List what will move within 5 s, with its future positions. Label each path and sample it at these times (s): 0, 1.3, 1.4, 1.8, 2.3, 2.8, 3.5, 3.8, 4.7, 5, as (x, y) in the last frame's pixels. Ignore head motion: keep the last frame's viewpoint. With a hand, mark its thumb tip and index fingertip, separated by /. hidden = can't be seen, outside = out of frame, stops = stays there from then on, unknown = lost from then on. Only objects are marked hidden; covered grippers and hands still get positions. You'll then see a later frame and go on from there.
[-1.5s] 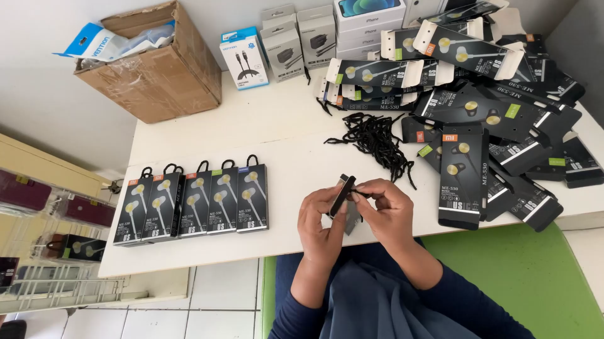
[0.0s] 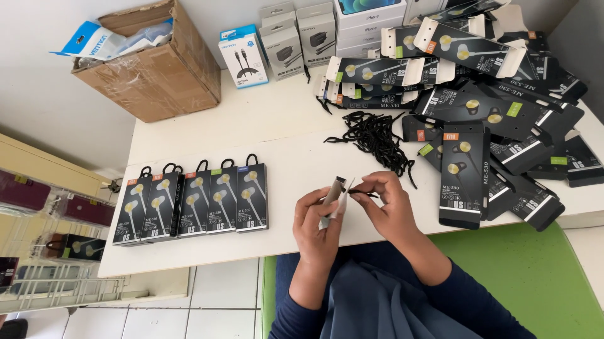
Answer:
black earphone box with green label: (334, 202) (339, 201) (340, 200) (341, 201) (340, 198) (336, 199) (336, 214) (338, 213) (339, 200) (340, 201)
black cord handle: (363, 193) (358, 185) (358, 185) (354, 186) (351, 182) (352, 180) (344, 198) (351, 198) (338, 171) (339, 172)
left hand: (339, 205)/(335, 207) (323, 213)/(336, 209) (321, 211)/(333, 206) (336, 212)/(331, 200) (342, 212)/(331, 202) (340, 209)/(333, 203) (363, 230)/(321, 184) (363, 233)/(331, 197) (349, 207)/(318, 200) (349, 209)/(323, 209)
right hand: (355, 195)/(364, 180) (347, 195)/(371, 192) (346, 196)/(371, 193) (346, 200)/(370, 194) (343, 203)/(362, 198) (338, 218)/(348, 198) (359, 206)/(352, 202) (357, 201)/(357, 186) (356, 199)/(358, 188) (357, 199)/(359, 191)

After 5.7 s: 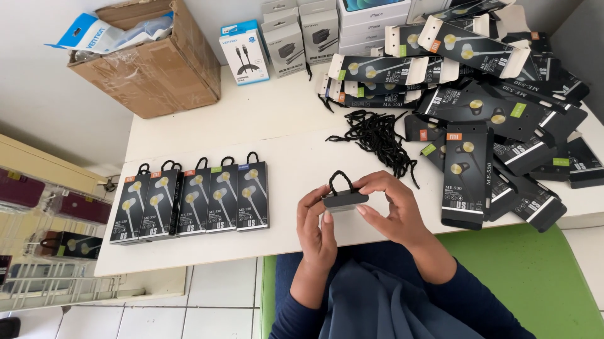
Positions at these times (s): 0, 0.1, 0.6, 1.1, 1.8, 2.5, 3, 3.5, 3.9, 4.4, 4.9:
black earphone box with green label: (343, 202) (344, 202) (342, 202) (342, 201) (334, 221) stops
left hand: (325, 212)/(333, 205) (324, 209)/(333, 204) (334, 210)/(319, 209) (334, 210)/(330, 200) (326, 187)/(321, 174) (345, 192)/(330, 178) (345, 192)/(332, 181) (345, 191)/(335, 182) stops
right hand: (357, 205)/(363, 194) (359, 204)/(362, 192) (359, 199)/(362, 193) (355, 204)/(358, 195) (348, 187)/(348, 173) (337, 170)/(337, 169) stops

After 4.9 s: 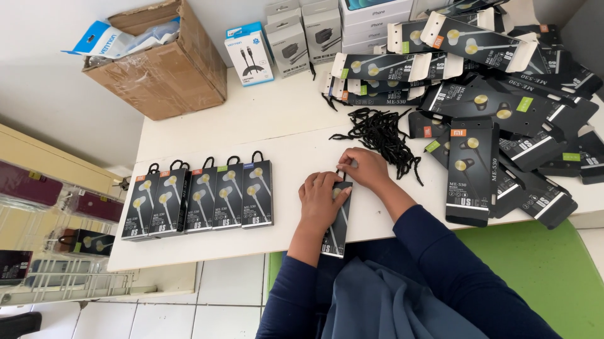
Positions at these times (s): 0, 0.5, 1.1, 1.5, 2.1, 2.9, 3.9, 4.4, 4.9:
black earphone box with green label: (336, 220) (336, 220) (337, 217) (326, 211) (215, 208) (194, 198) stops
black cord handle: (341, 171) (340, 170) (340, 168) (327, 157) (223, 160) (200, 161) (206, 160) stops
left hand: (349, 189)/(340, 183) (348, 189)/(337, 182) (347, 186)/(337, 177) (334, 197)/(319, 175) (231, 246)/(217, 241) (205, 227)/(195, 222) (307, 195)/(306, 172) (385, 208)/(395, 178) (433, 193)/(439, 162)
right hand: (339, 167)/(340, 165) (343, 165)/(342, 166) (343, 177)/(347, 179) (339, 178)/(344, 171) (232, 178)/(235, 168) (203, 171)/(207, 167) (300, 184)/(296, 177) (381, 193)/(381, 186) (425, 178)/(429, 168)

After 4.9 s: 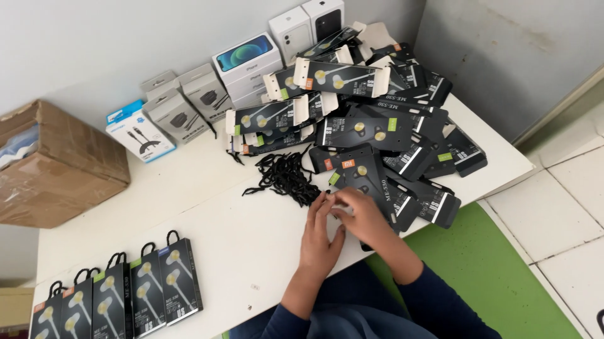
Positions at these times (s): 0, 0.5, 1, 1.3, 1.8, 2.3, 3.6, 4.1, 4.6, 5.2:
black earphone box with orange label: (363, 186) (366, 199) (310, 216) (269, 241) (269, 238) (266, 240) (268, 242) (270, 236) stops
left hand: (340, 226)/(333, 198) (371, 214)/(360, 185) (312, 231)/(299, 209) (268, 252)/(254, 232) (283, 254)/(267, 234) (288, 258)/(267, 234) stops
right hand: (332, 211)/(331, 201) (374, 187)/(373, 172) (317, 214)/(314, 201) (279, 251)/(276, 236) (283, 247)/(274, 236) (271, 211)/(256, 198) (248, 201)/(233, 191) (299, 244)/(283, 237) (296, 243)/(282, 237) (267, 210)/(261, 198)

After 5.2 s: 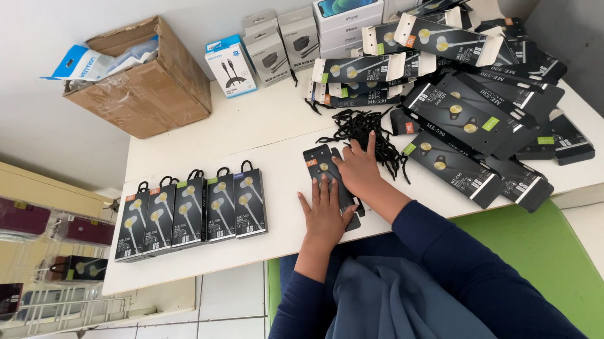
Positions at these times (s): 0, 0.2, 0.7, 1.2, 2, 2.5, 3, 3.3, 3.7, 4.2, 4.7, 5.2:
black earphone box with orange label: (331, 187) (332, 188) (334, 189) (332, 199) (333, 198) (327, 194) (327, 194) (326, 192) (341, 193) (340, 205) (334, 229) (324, 193)
left hand: (357, 206)/(334, 182) (357, 205)/(335, 182) (357, 205)/(336, 181) (329, 208)/(311, 189) (358, 225)/(329, 194) (353, 218)/(323, 190) (354, 218)/(322, 189) (344, 212)/(330, 183) (327, 216)/(299, 189) (323, 217)/(306, 200) (306, 209)/(313, 211) (318, 217)/(319, 215)
right hand: (340, 160)/(336, 148) (339, 152)/(333, 141) (351, 185)/(345, 171) (342, 211)/(333, 192) (343, 197)/(351, 187) (332, 171)/(343, 166) (330, 160)/(338, 161) (331, 189)/(337, 167) (354, 191)/(365, 167) (364, 206)/(364, 193) (349, 217)/(349, 213) (350, 212)/(352, 212)

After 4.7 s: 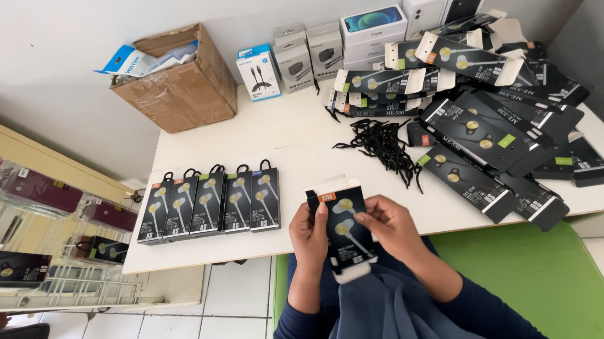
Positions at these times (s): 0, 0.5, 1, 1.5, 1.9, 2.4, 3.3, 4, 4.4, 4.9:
black earphone box with orange label: (344, 227) (337, 193) (346, 194) (325, 193) (344, 189) (357, 206) (347, 214) (346, 216) (347, 216) (339, 191)
left hand: (319, 205)/(326, 207) (329, 216)/(331, 214) (337, 219)/(326, 200) (322, 215)/(284, 195) (322, 210)/(268, 205) (344, 219)/(334, 205) (332, 220)/(323, 207) (330, 219)/(330, 205) (328, 219)/(333, 211) (330, 224)/(339, 231)
right hand: (359, 217)/(359, 212) (360, 212)/(362, 213) (364, 209)/(364, 193) (362, 218)/(367, 181) (384, 199)/(405, 172) (369, 212)/(381, 199) (365, 204)/(360, 196) (360, 215)/(358, 203) (363, 213)/(360, 206) (362, 219)/(354, 217)

